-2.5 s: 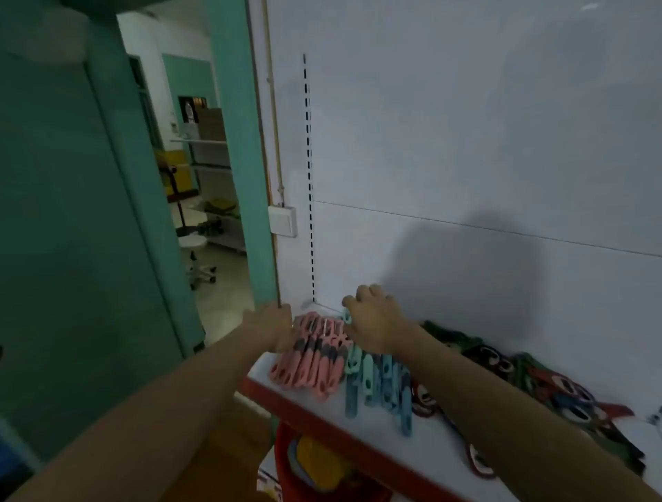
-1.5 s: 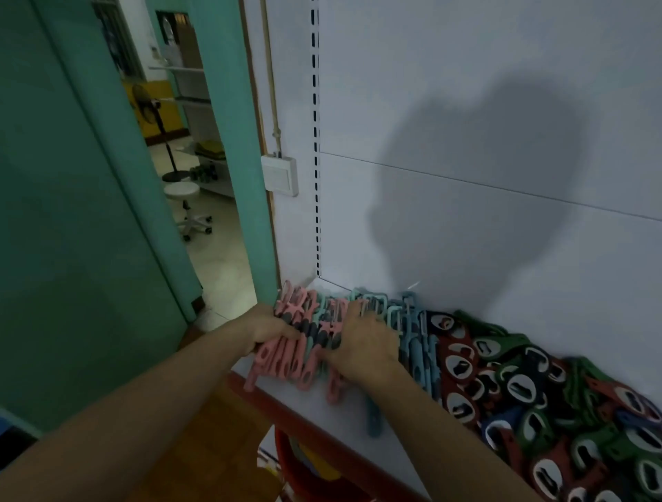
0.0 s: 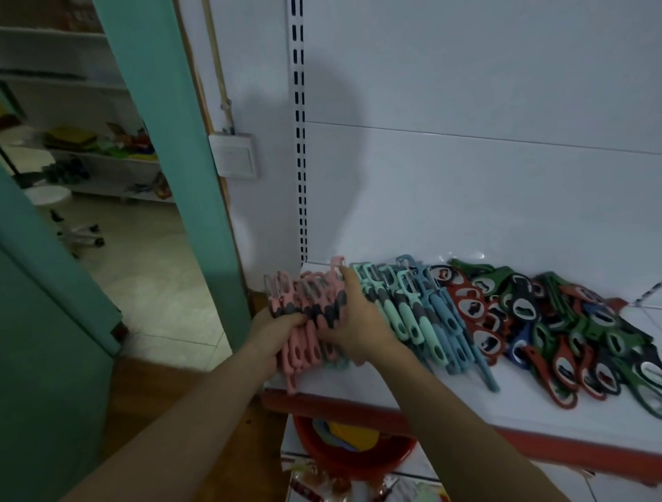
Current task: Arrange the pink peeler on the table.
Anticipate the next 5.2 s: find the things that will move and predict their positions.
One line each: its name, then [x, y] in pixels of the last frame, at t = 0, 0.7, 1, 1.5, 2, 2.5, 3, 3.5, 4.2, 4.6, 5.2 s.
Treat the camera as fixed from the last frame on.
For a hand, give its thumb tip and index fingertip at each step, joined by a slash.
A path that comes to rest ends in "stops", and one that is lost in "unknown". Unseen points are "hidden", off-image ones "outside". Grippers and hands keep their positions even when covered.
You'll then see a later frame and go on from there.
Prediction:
bunch of pink peelers: [329, 314] [366, 287] [483, 284] outside outside outside outside outside outside outside outside
bunch of pink peelers: [291, 319] [326, 288] [355, 267] [573, 302] outside outside outside outside stops
left hand: [307, 317]/[304, 309] [345, 286]/[347, 273] [379, 266]/[382, 260] [642, 328]/[648, 319] outside outside outside outside outside outside outside
right hand: [317, 328]/[342, 261] [340, 301]/[352, 252] [457, 291]/[485, 224] outside outside outside outside outside outside outside outside

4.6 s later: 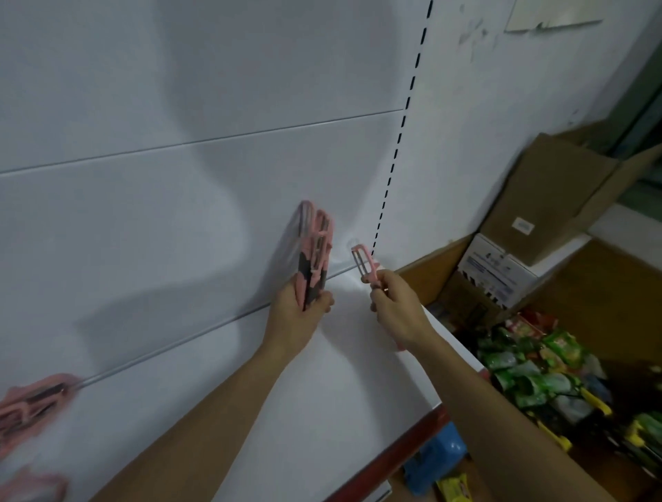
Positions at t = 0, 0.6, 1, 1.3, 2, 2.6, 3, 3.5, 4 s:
bunch of pink peelers: [311, 269] [338, 259] [327, 255] [329, 257] [329, 257] [328, 259] [329, 258] [332, 258] [334, 260]
pink peeler with grey grip: [376, 286] [396, 289] [399, 284] [400, 281] [394, 281] [391, 279] hidden hidden hidden
pink peeler with grey grip: hidden hidden hidden hidden hidden [397, 254] [390, 278] [390, 283] [389, 278]
left hand: [328, 293]/[324, 289] [347, 272]/[346, 277] [337, 268]/[337, 273] [338, 267]/[339, 266] [337, 267]/[339, 268] [342, 276]/[343, 275] [342, 276]/[344, 274] [342, 279]/[344, 275] [346, 279]/[351, 275]
right hand: [374, 288]/[363, 281] [393, 294]/[387, 284] [399, 289]/[389, 284] [395, 282]/[390, 275] [389, 273]/[391, 268] [402, 260]/[392, 251] [391, 285]/[389, 278] [392, 291]/[389, 283] [374, 271]/[376, 265]

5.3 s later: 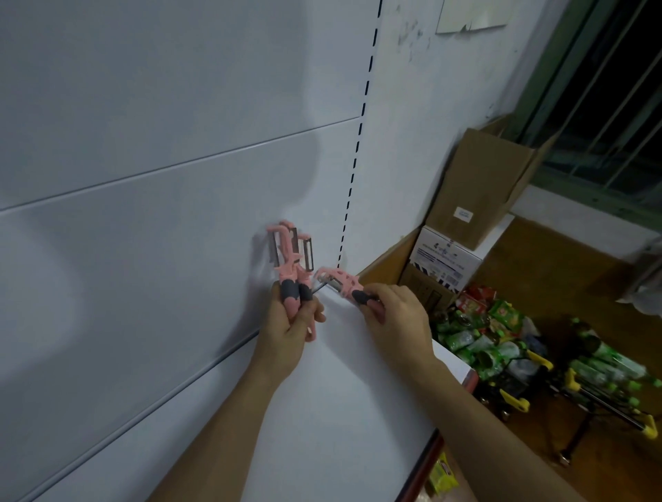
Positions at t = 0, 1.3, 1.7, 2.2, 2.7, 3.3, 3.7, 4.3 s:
bunch of pink peelers: [294, 287] [296, 290] [310, 303] [285, 292] [285, 291] [290, 291] [302, 303] [280, 297]
pink peeler with grey grip: hidden hidden [338, 291] [369, 288] [358, 304] [355, 307] stops
pink peeler with grey grip: hidden hidden hidden hidden hidden hidden [325, 296] [368, 280]
left hand: [313, 301]/[307, 292] [311, 292]/[309, 287] [330, 304]/[336, 300] [300, 291]/[305, 290] [300, 291]/[307, 291] [304, 307]/[304, 297] [321, 300]/[330, 300] [294, 287]/[306, 295]
right hand: [367, 304]/[364, 291] [368, 312]/[363, 300] [333, 291]/[325, 298] [368, 297]/[366, 274] [362, 317]/[357, 309] [355, 314]/[352, 306] [336, 290]/[327, 295] [370, 273]/[357, 280]

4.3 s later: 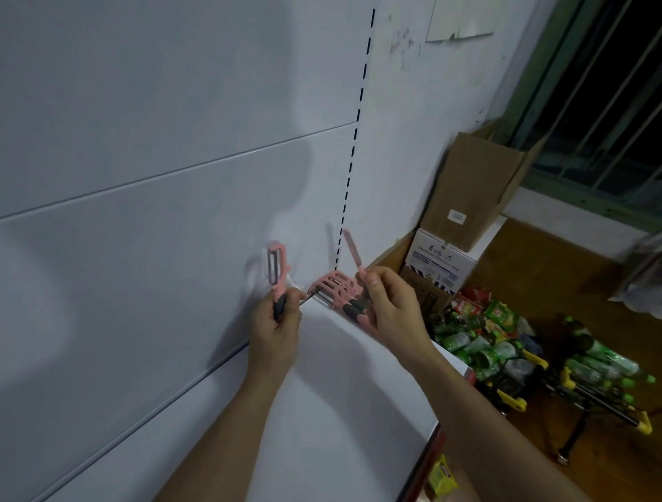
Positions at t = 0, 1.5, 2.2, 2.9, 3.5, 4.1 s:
bunch of pink peelers: [279, 300] [283, 293] [348, 288] [348, 312] [341, 317] [340, 321]
pink peeler with grey grip: [366, 282] [346, 314] hidden hidden [344, 311] [344, 311]
left hand: [293, 289]/[305, 298] [290, 305]/[300, 298] [308, 305]/[326, 312] [287, 320]/[300, 316] [296, 329]/[306, 323] [298, 329]/[307, 320]
right hand: [367, 274]/[355, 281] [350, 323]/[344, 312] [349, 283]/[337, 289] [355, 321]/[353, 312] [347, 328]/[338, 314] [343, 328]/[336, 317]

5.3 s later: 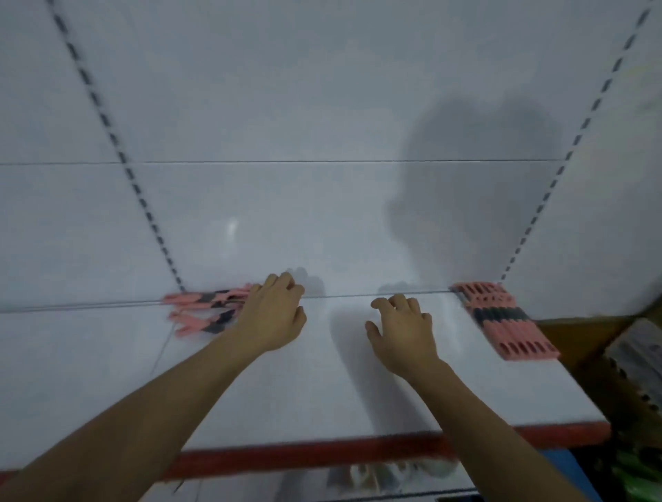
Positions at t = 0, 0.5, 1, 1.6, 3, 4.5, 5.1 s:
bunch of pink peelers: [209, 311] [210, 315] [223, 320] [282, 276] [431, 266] [443, 276] [441, 279]
pink peeler with grey grip: hidden hidden hidden hidden [487, 304] [468, 313] [466, 308]
left hand: [300, 307]/[299, 295] [187, 344]/[193, 294] [210, 333]/[217, 303] [274, 299]/[276, 284] [442, 281]/[435, 283] [442, 290]/[442, 284] [455, 301]/[458, 291]
right hand: [368, 319]/[374, 302] [225, 339]/[246, 313] [244, 349]/[249, 327] [273, 284]/[282, 280] [481, 314]/[492, 292] [467, 320]/[466, 310] [457, 288]/[456, 285]

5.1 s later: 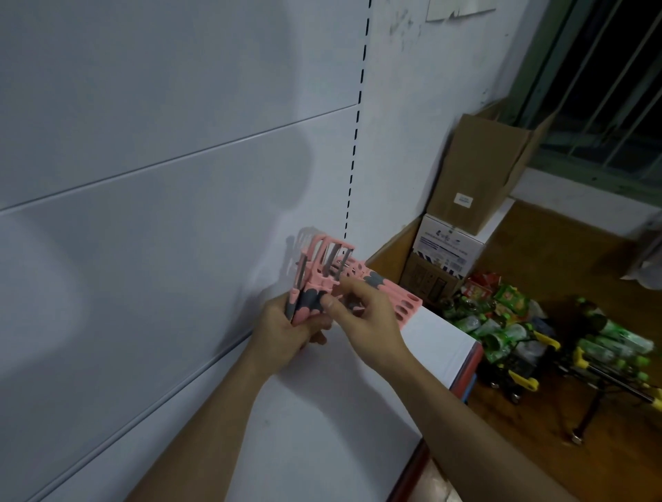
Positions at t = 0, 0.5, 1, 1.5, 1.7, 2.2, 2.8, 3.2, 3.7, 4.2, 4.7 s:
bunch of pink peelers: [303, 292] [273, 289] [272, 285] [282, 282] [285, 281] [284, 284] [296, 291] [264, 299] [262, 294] [271, 292] [272, 290]
pink peeler with grey grip: [326, 290] [354, 289] [336, 309] stops
pink peeler with grey grip: hidden hidden hidden hidden hidden hidden [331, 291] [338, 297] [328, 316] [327, 323] [325, 322]
left hand: [331, 312]/[327, 295] [295, 292]/[292, 302] [283, 296]/[285, 293] [291, 292]/[285, 297] [295, 292]/[290, 290] [297, 291]/[293, 298] [314, 296]/[325, 298] [278, 298]/[275, 312] [271, 297]/[272, 325] [278, 296]/[279, 301] [281, 298]/[280, 304]
right hand: [326, 296]/[323, 292] [352, 287]/[342, 291] [341, 317]/[336, 308] [340, 322]/[333, 310] [338, 322]/[333, 310] [337, 321]/[332, 310] [339, 288]/[323, 284] [336, 304]/[334, 292] [332, 320]/[325, 311] [331, 329]/[323, 317] [326, 326]/[320, 314]

